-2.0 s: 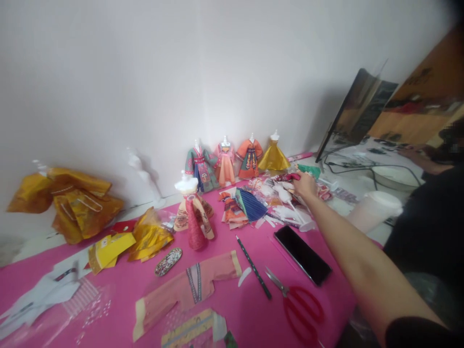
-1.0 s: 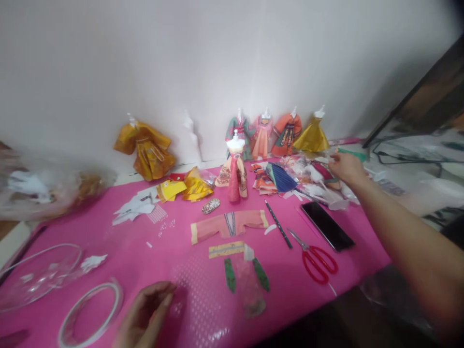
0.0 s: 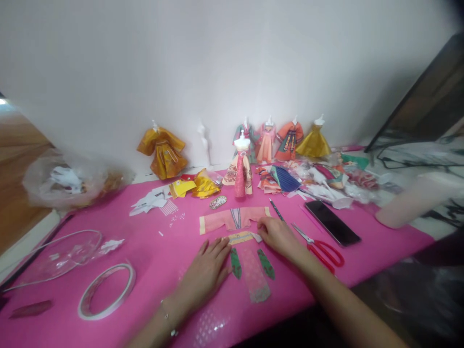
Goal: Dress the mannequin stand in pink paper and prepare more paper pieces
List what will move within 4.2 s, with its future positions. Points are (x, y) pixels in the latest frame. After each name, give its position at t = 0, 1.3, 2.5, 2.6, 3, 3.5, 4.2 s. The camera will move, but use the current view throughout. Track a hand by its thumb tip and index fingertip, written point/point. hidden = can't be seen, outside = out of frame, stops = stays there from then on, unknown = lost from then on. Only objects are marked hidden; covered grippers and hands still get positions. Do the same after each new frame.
yellow patterned paper strip: (241, 238) (230, 260) (236, 239) (238, 239) stops
green leaf-shaped paper piece: (236, 263) (236, 263) (236, 263) (236, 263) (236, 263) (232, 257) (197, 262)
green leaf-shaped paper piece: (266, 264) (266, 264) (266, 264) (266, 264) (266, 264) (266, 264) (252, 265)
pink paper panel with gray end: (255, 275) (255, 275) (255, 275) (255, 275) (255, 275) (257, 284) (221, 287)
left hand: (232, 266)/(233, 247) (236, 252)/(231, 256) (221, 240)/(220, 244) (221, 241)/(222, 245) (226, 244)/(227, 245) (248, 316)/(256, 270) (213, 322)/(221, 274)
right hand: (262, 230)/(258, 232) (236, 238)/(244, 250) (256, 232)/(253, 230) (258, 231)/(254, 229) (256, 225)/(254, 223) (271, 249)/(267, 256) (260, 325)/(247, 281)

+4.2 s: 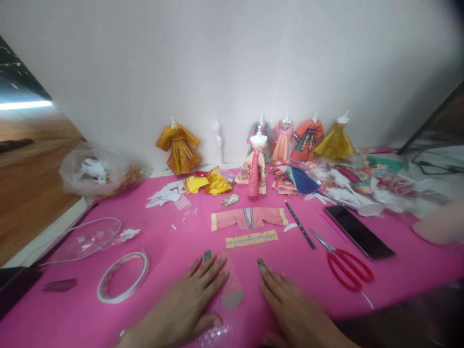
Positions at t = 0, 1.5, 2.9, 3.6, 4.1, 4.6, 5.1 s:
green leaf-shaped paper piece: (207, 257) (194, 268) (190, 259) stops
green leaf-shaped paper piece: (263, 267) (220, 262) stops
pink paper panel with gray end: (231, 285) (206, 273) (202, 256) stops
left hand: (222, 321)/(231, 272) (188, 266)/(197, 254) (264, 290)/(265, 258) (264, 300)/(263, 260) (258, 292)/(257, 258) (243, 268)/(240, 252) (257, 292)/(263, 260)
right hand: (272, 331)/(258, 283) (206, 325)/(196, 297) (278, 270)/(261, 250) (277, 266)/(267, 247) (284, 264)/(277, 245) (284, 264)/(276, 245) (284, 267)/(269, 247)

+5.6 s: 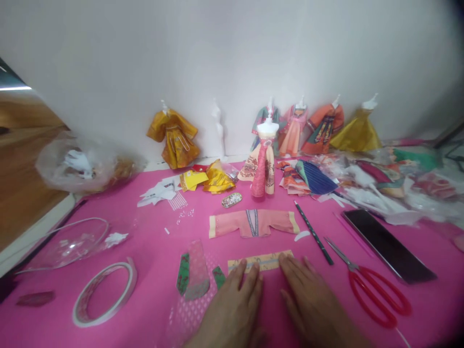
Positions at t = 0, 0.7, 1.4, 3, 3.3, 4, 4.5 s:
white tape roll: (105, 293) (105, 293) (105, 293) hidden hidden outside outside
left hand: (260, 326)/(264, 280) (268, 318)/(258, 276) (261, 311)/(257, 275) unknown
right hand: (290, 289)/(282, 264) (289, 286)/(282, 266) (285, 279)/(282, 261) (289, 274)/(279, 258) (295, 286)/(285, 265) (298, 343)/(285, 332) outside

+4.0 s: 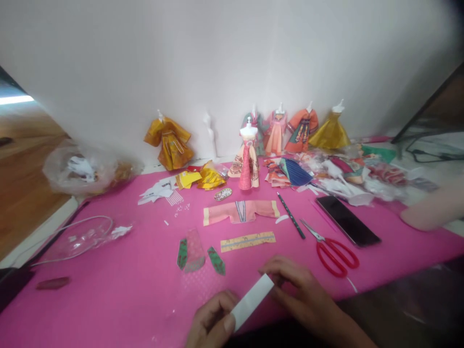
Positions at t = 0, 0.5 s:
right hand: (268, 285)/(260, 280) (272, 294)/(259, 289)

